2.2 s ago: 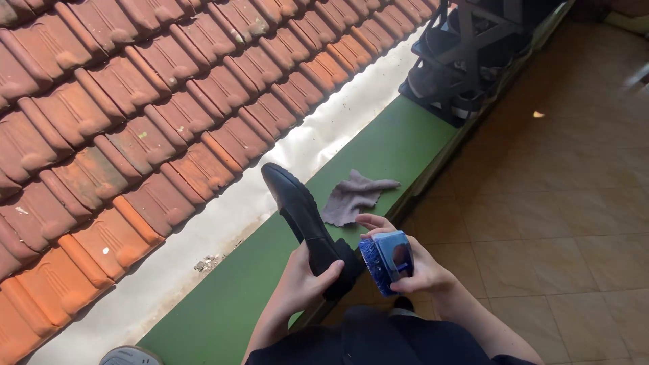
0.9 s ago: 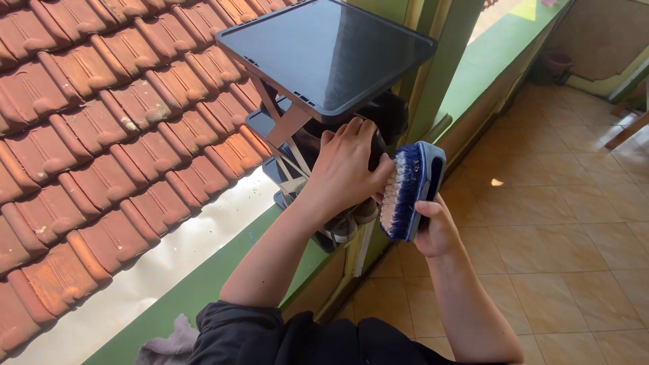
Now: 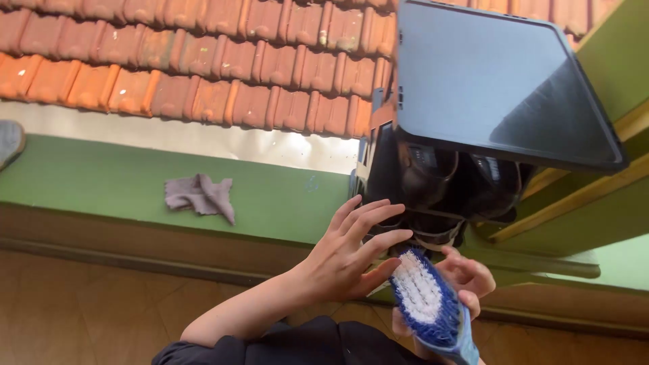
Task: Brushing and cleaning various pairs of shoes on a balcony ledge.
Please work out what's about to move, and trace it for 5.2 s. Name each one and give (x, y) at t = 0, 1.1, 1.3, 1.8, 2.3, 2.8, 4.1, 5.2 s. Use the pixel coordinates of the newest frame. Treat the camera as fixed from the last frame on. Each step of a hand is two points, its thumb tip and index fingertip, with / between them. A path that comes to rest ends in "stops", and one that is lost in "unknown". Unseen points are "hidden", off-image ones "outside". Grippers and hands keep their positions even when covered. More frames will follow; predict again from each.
blue scrub brush: (431, 302) (86, 190) (68, 150) (78, 120) (87, 110) (72, 127) (19, 55) (17, 66)
white and navy sneaker: (8, 143) (8, 143) (8, 143) (56, 117) (55, 125) (68, 131) (64, 97) (101, 103)
left hand: (396, 262)/(401, 227) outside outside (46, 113)/(48, 135) (40, 116)/(64, 122) (56, 133)/(66, 132) (41, 98)/(70, 108) (104, 111)/(113, 102)
right hand: (404, 315)/(474, 289) (77, 185)/(84, 185) (66, 147)/(71, 148) (72, 117)/(81, 114) (74, 109)/(102, 107) (58, 123)/(90, 121) (18, 61)/(28, 43) (17, 75)/(23, 53)

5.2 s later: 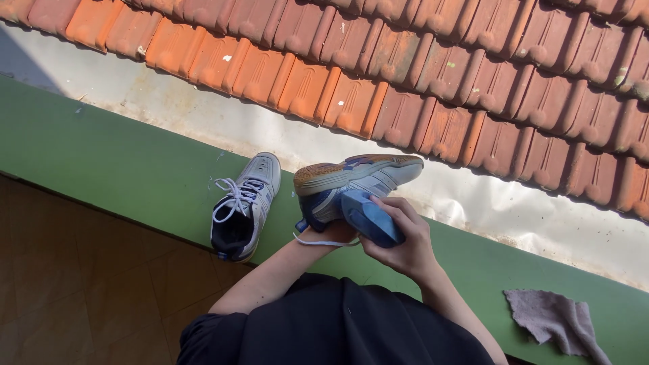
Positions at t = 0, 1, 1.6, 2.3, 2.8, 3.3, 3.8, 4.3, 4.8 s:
blue scrub brush: (370, 217) (397, 187) (405, 187) (404, 199) (402, 198) (365, 212) (393, 198) (377, 214) (390, 203)
white and navy sneaker: (353, 185) (354, 188) (353, 189) (355, 192) (355, 199) (366, 188) (354, 195) (365, 190) (354, 199)
left hand: (374, 208)/(374, 190) (378, 203)/(377, 181) (373, 204)/(375, 184) (379, 206)/(385, 186) (387, 209)/(389, 192) (392, 211)/(396, 193) (393, 203)/(390, 184) (394, 218)/(397, 189) (394, 203)/(393, 185)
right hand: (369, 229)/(379, 197) (384, 208)/(399, 182) (393, 207)/(407, 181) (394, 215)/(404, 189) (397, 214)/(405, 187) (376, 231)/(369, 196) (392, 225)/(385, 192) (381, 231)/(374, 196) (391, 222)/(386, 187)

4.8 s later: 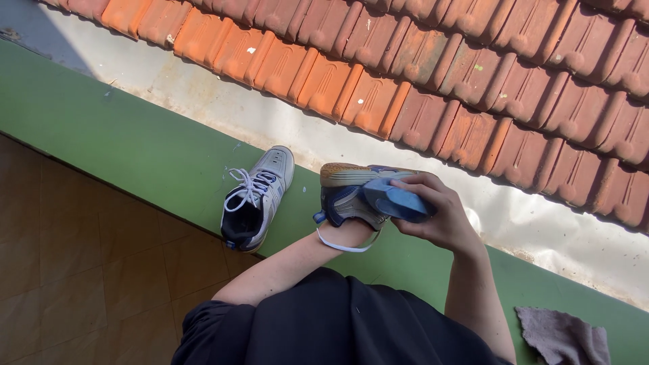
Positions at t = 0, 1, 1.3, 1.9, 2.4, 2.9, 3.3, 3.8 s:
blue scrub brush: (398, 200) (392, 194) (400, 197) (405, 198) (399, 203) (414, 195) (443, 182) (433, 181)
white and navy sneaker: (361, 193) (358, 187) (359, 187) (359, 194) (357, 199) (360, 200) (367, 195) (380, 187)
left hand: (402, 200)/(402, 182) (383, 205)/(389, 189) (377, 214)/(380, 202) (378, 221)/(383, 207) (379, 223)/(385, 205) (384, 225)/(392, 205) (381, 220)/(384, 214) (369, 209)/(380, 219)
right hand: (396, 219)/(394, 182) (395, 213)/(401, 180) (399, 213)/(407, 181) (398, 223)/(399, 187) (396, 219)/(400, 184) (411, 213)/(420, 182) (428, 198)/(448, 172) (417, 194)/(444, 170)

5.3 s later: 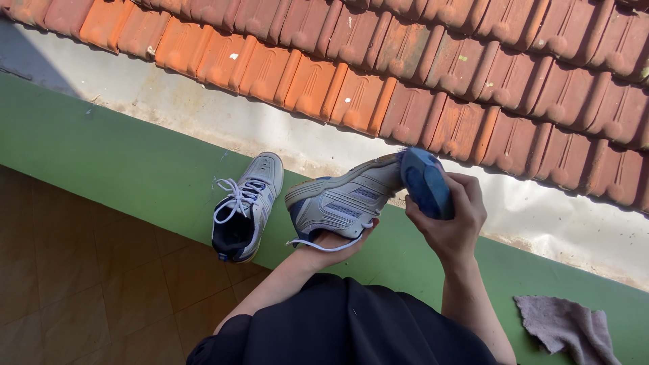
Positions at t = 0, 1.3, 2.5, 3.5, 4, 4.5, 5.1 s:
blue scrub brush: (426, 184) (413, 183) (378, 196) (398, 185) (396, 191) (375, 219) (418, 183)
white and navy sneaker: (350, 198) (347, 190) (353, 194) (353, 189) (356, 190) (361, 186) (353, 195)
left hand: (375, 226)/(374, 207) (384, 191)/(381, 169) (390, 200)/(387, 182) (385, 196)/(381, 177) (392, 198)/(393, 173) (389, 205)/(396, 179) (393, 205)/(393, 179)
right hand: (414, 195)/(439, 174) (396, 204)/(410, 179) (372, 217)/(383, 189) (384, 209)/(394, 181) (385, 211)/(399, 185) (376, 231)/(384, 200) (402, 202)/(420, 179)

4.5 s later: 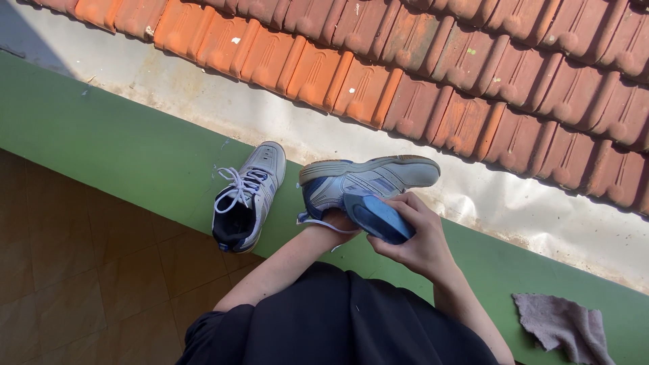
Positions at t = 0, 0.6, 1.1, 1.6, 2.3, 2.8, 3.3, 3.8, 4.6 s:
blue scrub brush: (377, 217) (421, 181) (389, 192) (451, 163) (444, 169) (409, 192) (419, 186) (385, 205) (352, 249)
white and navy sneaker: (363, 184) (356, 192) (357, 192) (365, 186) (370, 181) (367, 180) (358, 172) (346, 164) (345, 162)
left hand: (392, 203)/(399, 177) (396, 203)/(396, 177) (389, 199)/(387, 183) (379, 213)/(378, 198) (376, 219)/(374, 209) (359, 213)/(367, 196) (344, 205)/(357, 189) (334, 196)/(352, 188) (319, 183)/(355, 178)
right hand: (378, 229)/(387, 198) (405, 200)/(423, 177) (386, 210)/(401, 179) (427, 179)/(453, 164) (420, 185)/(447, 166) (402, 203)/(428, 183) (396, 204)/(419, 186) (374, 223)/(391, 198) (353, 260)/(356, 229)

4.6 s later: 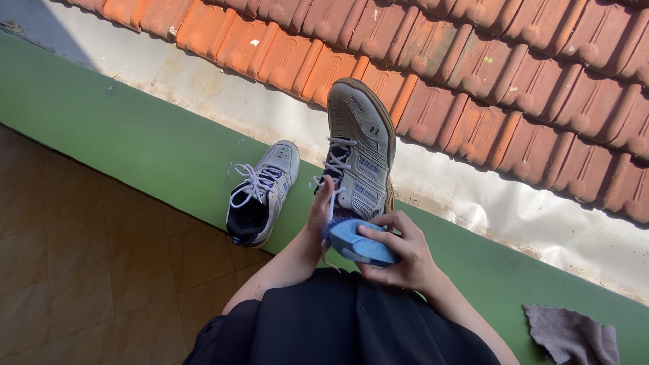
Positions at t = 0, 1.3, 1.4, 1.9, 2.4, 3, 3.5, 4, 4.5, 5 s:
blue scrub brush: (362, 242) (430, 218) (409, 210) (423, 201) (445, 196) (498, 186) (444, 197) (478, 192) (411, 210) (437, 192)
white and navy sneaker: (360, 157) (344, 149) (362, 150) (375, 166) (386, 189) (388, 194) (375, 196) (394, 188) (367, 169) (377, 169)
left hand: (333, 176)/(368, 173) (334, 208)/(350, 168) (343, 214)/(360, 184) (363, 222)/(376, 198) (379, 237)/(385, 212) (383, 241)/(384, 235) (379, 232)/(377, 229) (377, 240)/(382, 221) (362, 224)/(373, 190) (364, 220)/(372, 190)
right hand: (363, 253)/(368, 222) (414, 247)/(424, 213) (395, 233)/(412, 200) (403, 214)/(428, 192) (421, 208)/(454, 196) (456, 200)/(493, 192) (432, 205)/(466, 190) (445, 206)/(485, 187) (401, 220)/(429, 199) (408, 211)/(435, 192)

